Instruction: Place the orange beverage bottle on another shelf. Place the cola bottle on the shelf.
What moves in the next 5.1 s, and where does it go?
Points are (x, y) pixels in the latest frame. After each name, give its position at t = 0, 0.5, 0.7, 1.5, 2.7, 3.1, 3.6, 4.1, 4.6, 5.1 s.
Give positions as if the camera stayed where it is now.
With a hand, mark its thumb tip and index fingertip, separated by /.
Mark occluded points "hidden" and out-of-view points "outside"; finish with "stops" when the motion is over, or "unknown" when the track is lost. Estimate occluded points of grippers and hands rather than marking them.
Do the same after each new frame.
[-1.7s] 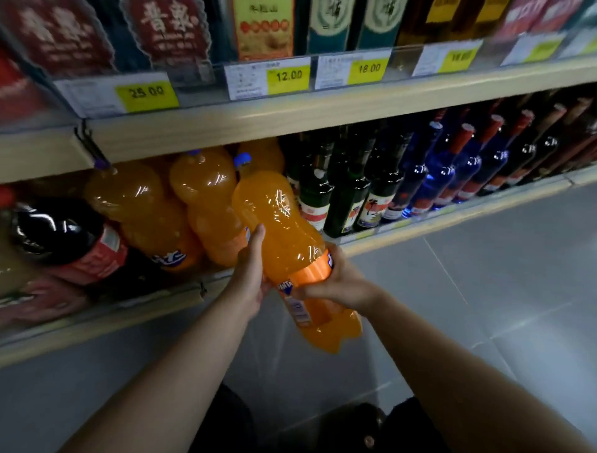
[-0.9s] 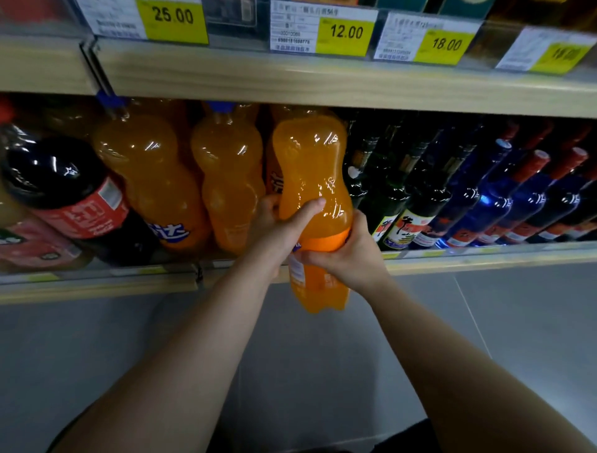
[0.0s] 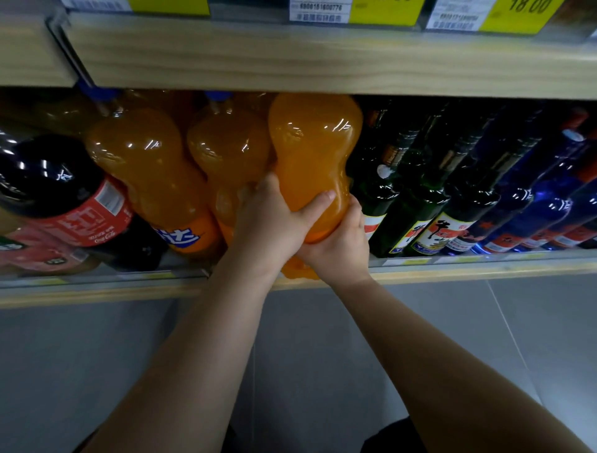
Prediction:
orange soda bottle with blue cap: (312, 179) (312, 170) (314, 170) (323, 177) (311, 193) stops
large cola bottle with red label: (73, 207) (73, 207) (73, 207) (73, 207) (73, 207) (63, 194) (57, 193) (13, 224) outside hidden
left hand: (330, 188)/(281, 171) (325, 162)/(293, 155) (329, 174)/(299, 161) (331, 183)/(300, 158) (37, 228)/(16, 219) (29, 191)/(0, 162) (54, 216)/outside outside outside unknown
right hand: (282, 240)/(346, 193) (284, 225)/(347, 186) (286, 226)/(346, 195) (317, 238)/(354, 193) (128, 251)/(139, 218) (89, 233)/(86, 201) (92, 264)/(121, 223) (21, 288)/(84, 205) outside unknown

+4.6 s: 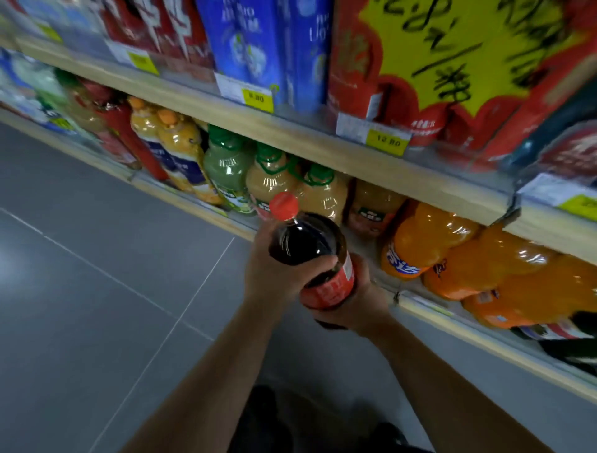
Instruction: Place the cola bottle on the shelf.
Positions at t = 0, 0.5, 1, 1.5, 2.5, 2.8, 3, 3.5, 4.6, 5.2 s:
large cola bottle with red label: (313, 262) hidden hidden hidden hidden outside outside outside outside outside

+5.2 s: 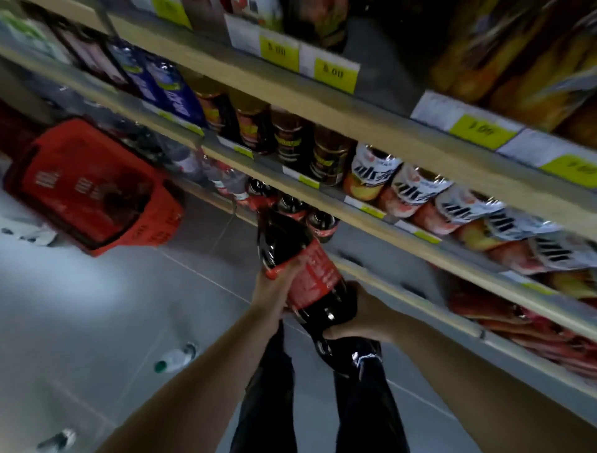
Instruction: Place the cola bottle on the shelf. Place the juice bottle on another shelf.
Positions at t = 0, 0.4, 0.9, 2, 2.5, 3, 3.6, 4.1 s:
large cola bottle with red label: (311, 283) (316, 285) (346, 268) (358, 243) (361, 251) (349, 250) (379, 252) (379, 252)
left hand: (307, 256)/(293, 253) (322, 266)/(319, 266) (362, 261)/(350, 233) (354, 251)/(357, 228) (360, 250)/(359, 232) (347, 245)/(346, 227) (391, 280)/(395, 279) (489, 358)/(498, 363)
right hand: (322, 338)/(330, 284) (316, 318)/(331, 289) (345, 290)/(364, 265) (347, 253)/(374, 238) (379, 256)/(379, 245) (350, 257)/(360, 244) (413, 281)/(409, 279) (570, 438)/(557, 432)

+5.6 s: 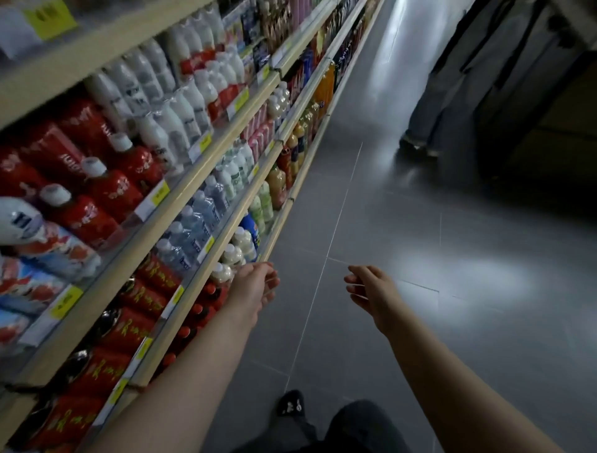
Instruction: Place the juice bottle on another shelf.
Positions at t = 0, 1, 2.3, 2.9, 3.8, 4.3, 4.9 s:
peach juice bottle with green cap: (276, 187) (276, 187) (276, 187) (274, 183) (296, 168) (317, 159) (331, 151)
left hand: (270, 270)/(273, 264) (307, 134)/(309, 128) (279, 185)/(279, 184) (270, 179)/(271, 187) (300, 162)/(290, 169) (314, 150)/(312, 152) (333, 135)/(327, 149)
right hand: (349, 268)/(347, 272) (341, 117)/(340, 120) (281, 168)/(281, 175) (279, 172)/(278, 179) (296, 155)/(291, 165) (322, 156)/(324, 159) (334, 133)/(333, 147)

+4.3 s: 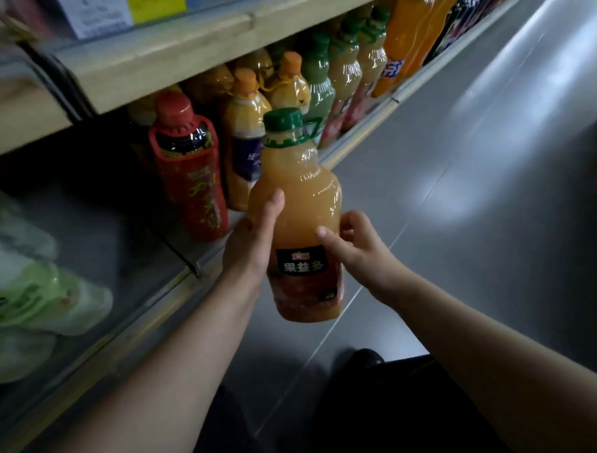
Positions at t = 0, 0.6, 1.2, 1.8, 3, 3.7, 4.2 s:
peach juice bottle with green cap: (298, 222) (396, 187) hidden outside (509, 17) (437, 42) (416, 28)
left hand: (286, 191)/(285, 186) (408, 162)/(352, 203) unknown
right hand: (313, 229)/(325, 226) (410, 149)/(379, 202) unknown

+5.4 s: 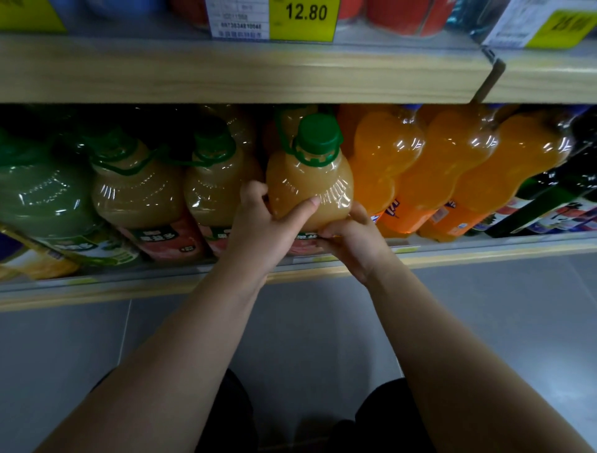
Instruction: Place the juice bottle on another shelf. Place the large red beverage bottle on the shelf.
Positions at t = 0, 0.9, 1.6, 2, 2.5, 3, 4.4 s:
peach juice bottle with green cap: (310, 189) (309, 191) (302, 205) stops
left hand: (320, 195)/(283, 190) (299, 201)/(291, 176) (170, 198)/(162, 203) unknown
right hand: (321, 236)/(322, 204) (321, 198)/(338, 201) (481, 289)/(474, 297) unknown

